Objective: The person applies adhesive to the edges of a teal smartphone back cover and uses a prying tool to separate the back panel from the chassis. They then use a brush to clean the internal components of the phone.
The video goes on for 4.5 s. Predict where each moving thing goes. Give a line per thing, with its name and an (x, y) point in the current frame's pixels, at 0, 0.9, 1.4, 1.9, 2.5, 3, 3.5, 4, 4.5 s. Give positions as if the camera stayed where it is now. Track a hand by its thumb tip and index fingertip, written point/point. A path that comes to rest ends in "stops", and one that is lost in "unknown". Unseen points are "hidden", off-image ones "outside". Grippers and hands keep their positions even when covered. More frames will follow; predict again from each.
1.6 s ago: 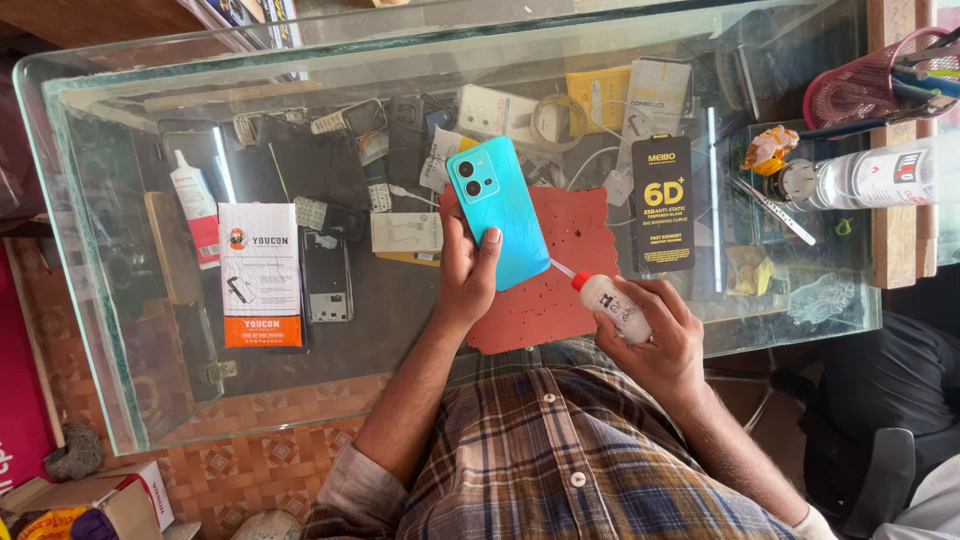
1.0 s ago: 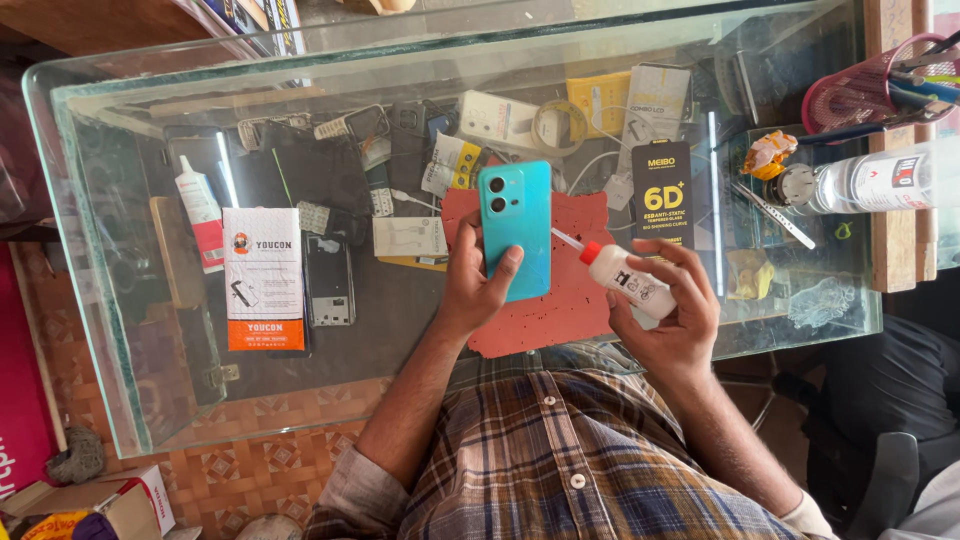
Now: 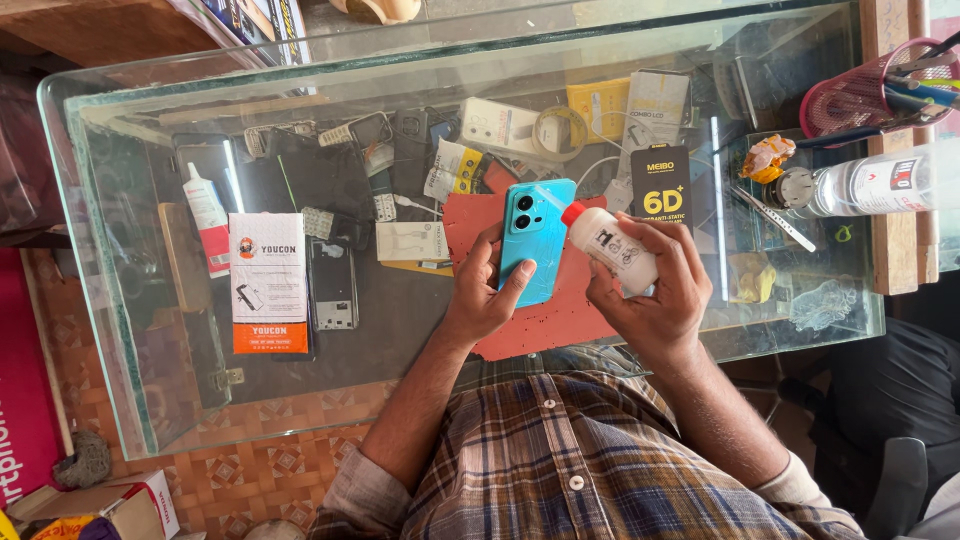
teal smartphone: (534, 243) (521, 237) (524, 239) (512, 231) (512, 232) (527, 240) (531, 242) (520, 233) (507, 223)
small white squeeze bottle with red cap: (609, 247) (626, 284) (621, 274) (619, 307) (618, 312) (601, 293) (575, 259) (564, 302) (570, 336)
left hand: (529, 267)/(517, 222) (519, 256)/(503, 216) (517, 256)/(505, 214) (507, 249)/(497, 212) (492, 241)/(492, 212) (469, 257)/(506, 217) (474, 261)/(512, 217) (457, 253)/(495, 209) (446, 242)/(486, 206)
right hand: (596, 260)/(627, 220) (612, 295)/(641, 260) (607, 285)/(636, 252) (605, 314)/(629, 282) (608, 322)/(628, 289) (588, 304)/(614, 269) (564, 272)/(588, 234) (556, 316)/(570, 277) (564, 350)/(575, 312)

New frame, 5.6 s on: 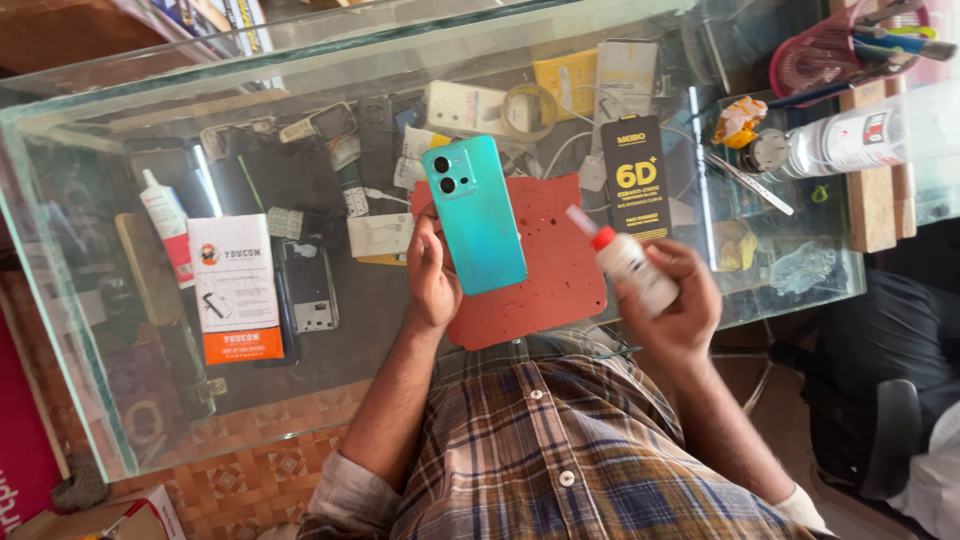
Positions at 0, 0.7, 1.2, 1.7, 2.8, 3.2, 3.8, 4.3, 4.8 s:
teal smartphone: (475, 214) (468, 216) (476, 221) (472, 225) (463, 236) (469, 223) (476, 246) stops
small white squeeze bottle with red cap: (634, 270) (684, 181) stops
perforated metal tweezers: (750, 183) (750, 183) hidden hidden (589, 251) (603, 242) (687, 347) (676, 388) (681, 354)
left hand: (422, 229)/(455, 200) (442, 234)/(454, 209) (469, 232)/(459, 200) (495, 255)/(464, 202) (504, 287)/(446, 217) (495, 241)/(461, 199) (505, 289)/(459, 230) (503, 286)/(447, 229) (501, 282)/(456, 229)
right hand: (623, 284)/(653, 255) (690, 215)/(726, 185) (719, 197)/(738, 171) (727, 203)/(727, 193) (615, 241)/(617, 222) (596, 251)/(598, 239) (593, 332)/(606, 321) (585, 325)/(595, 326) (591, 321)/(603, 316)

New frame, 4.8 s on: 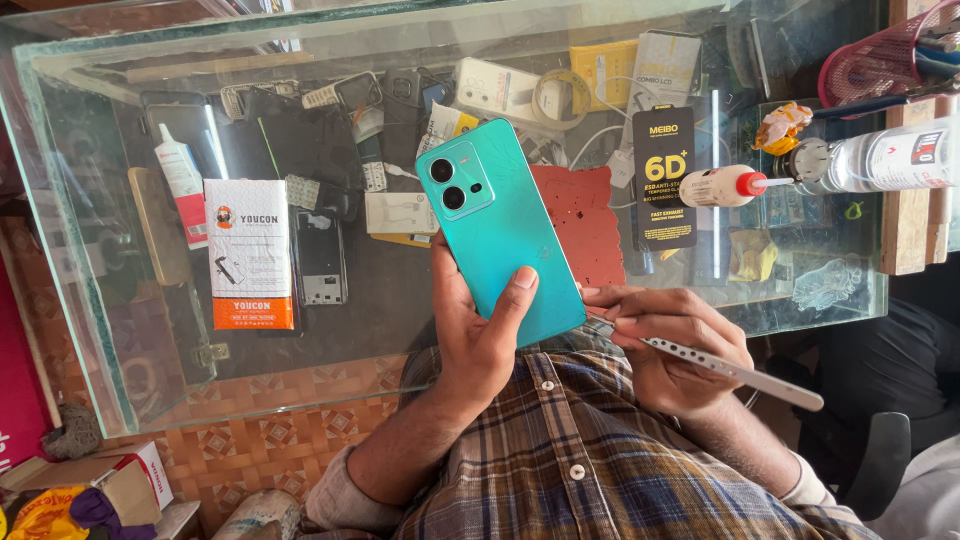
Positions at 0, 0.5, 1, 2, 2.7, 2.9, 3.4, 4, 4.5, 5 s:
teal smartphone: (501, 235) (506, 238) (516, 210) (519, 227) (494, 226) stops
perforated metal tweezers: (713, 364) (709, 337) (710, 289) (637, 237) (643, 245) (644, 237) (643, 249) (640, 240) (769, 245) (771, 201)
left hand: (525, 274)/(482, 215) (523, 274)/(493, 220) (508, 243)/(498, 203) (535, 323)/(575, 236) (562, 271)/(552, 239) (567, 267)/(556, 244) (566, 267)/(557, 246) (568, 265)/(563, 239) (566, 266)/(562, 240) (548, 264)/(561, 229)
right hand: (613, 322)/(626, 318) (618, 336)/(616, 323) (615, 282)/(620, 277) (596, 265)/(593, 254) (583, 253)/(578, 245) (584, 250)/(577, 247) (580, 256)/(576, 245) (582, 251)/(579, 245) (692, 244)/(717, 228) (718, 228)/(769, 205)

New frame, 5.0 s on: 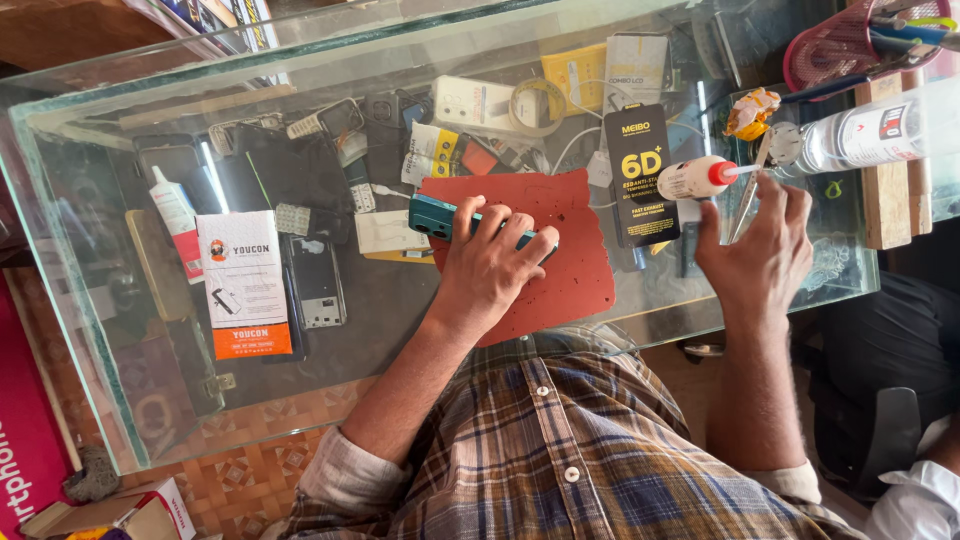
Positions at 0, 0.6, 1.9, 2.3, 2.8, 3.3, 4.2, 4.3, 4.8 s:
black 6D screen protector: (642, 174) (642, 174) (674, 187) (623, 229) (648, 157) (623, 184) (612, 213) (624, 223) (608, 225)
left hand: (539, 268)/(547, 232) (544, 265)/(545, 235) (549, 258)/(543, 212) (550, 251)/(542, 214) stops
right hand: (704, 218)/(751, 190) (643, 202)/(709, 189) (701, 198)/(717, 183) (603, 228)/(612, 212) (584, 217)/(590, 199) (573, 226)/(577, 205) (568, 228)/(578, 213) (562, 229)/(568, 212) (563, 238)/(565, 225)

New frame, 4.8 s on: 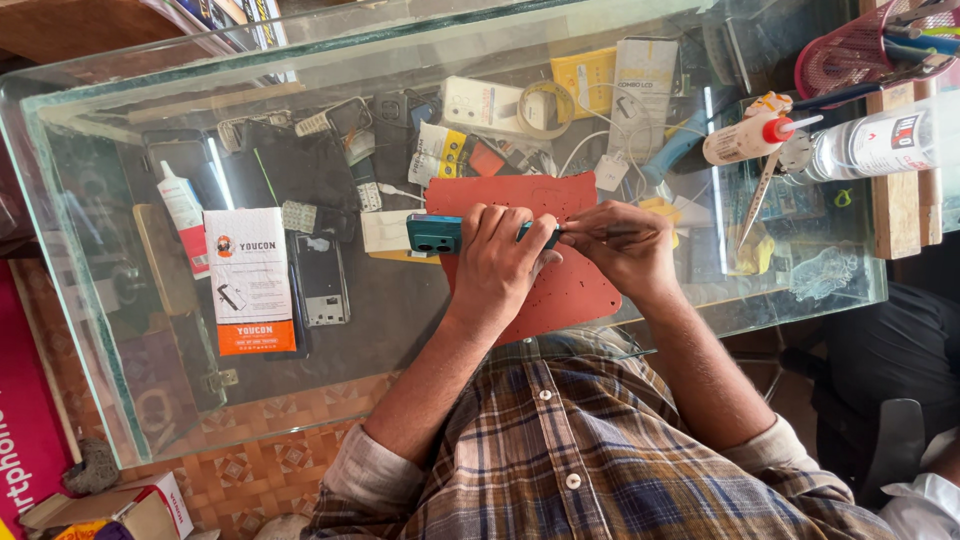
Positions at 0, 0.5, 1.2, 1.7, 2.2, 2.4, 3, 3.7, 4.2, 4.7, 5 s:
teal smartphone: (483, 234) (481, 235) (496, 237) (536, 221) (538, 213) (543, 216) (529, 193) (534, 185) (530, 182) (532, 187) (539, 190)
black 6D screen protector: (615, 229) (618, 243) (630, 238) (571, 175) (593, 157) (610, 158) (545, 104) (581, 40) (545, 107) (531, 122) (549, 127)
left hand: (561, 253)/(549, 220) (564, 254)/(549, 222) (576, 256)/(534, 217) (584, 230)/(530, 175) (576, 214)/(526, 166) (576, 209)/(537, 162) (582, 204)/(516, 150) (591, 201)/(518, 150) (580, 195)/(513, 154) (594, 194)/(519, 161) (600, 211)/(522, 160)
right hand: (568, 241)/(571, 228) (566, 243)/(571, 233) (583, 248)/(587, 234) (569, 216)/(573, 173) (567, 207)/(574, 162) (580, 215)/(578, 165) (546, 177)/(554, 151) (559, 166)/(563, 140) (563, 175)/(562, 148) (565, 186)/(562, 152) (577, 192)/(578, 162)

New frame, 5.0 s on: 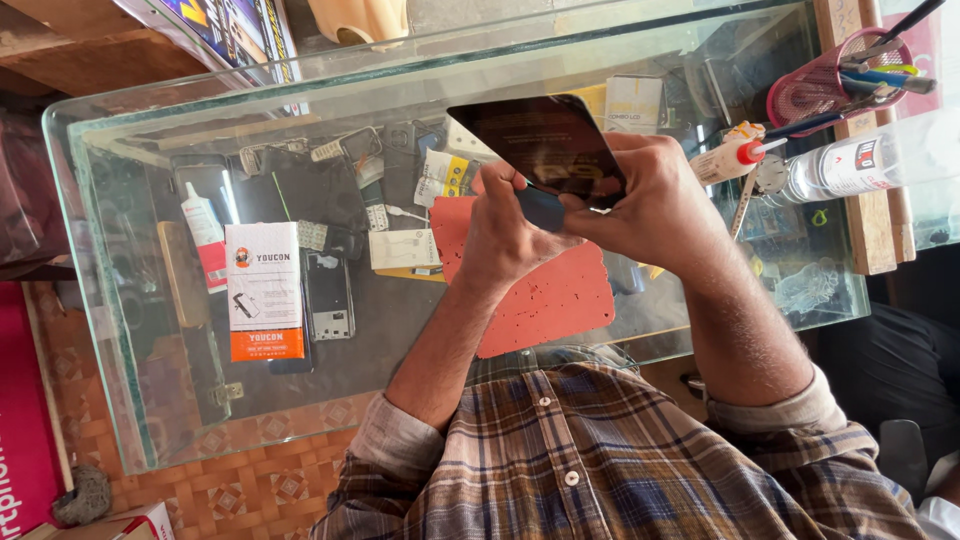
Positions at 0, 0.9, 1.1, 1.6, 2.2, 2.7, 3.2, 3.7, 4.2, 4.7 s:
teal smartphone: (535, 207) (514, 202) (512, 198) stops
small white squeeze bottle with red cap: (725, 160) (725, 160) (725, 160) (725, 182) (630, 252) (625, 246) (636, 253) (621, 259) (602, 272) (597, 279)
black 6D screen protector: (543, 147) (532, 94) (525, 79) (523, 83) (535, 68) (541, 166) (531, 67) (530, 66) (528, 74) (528, 75)
left hand: (593, 227)/(519, 179) (568, 204)/(485, 178) (562, 194)/(480, 172) (519, 182)/(481, 173) (504, 175)/(487, 175) (509, 177)/(488, 176) (524, 166)/(481, 171) stops
right hand: (570, 206)/(570, 178) (691, 157)/(739, 116) (728, 164)/(840, 135) (706, 188)/(768, 148) (606, 260)/(647, 218) (604, 256)/(641, 214) (615, 262)/(652, 222) (603, 268)/(632, 229) (584, 281)/(608, 244) (585, 293)/(603, 254)

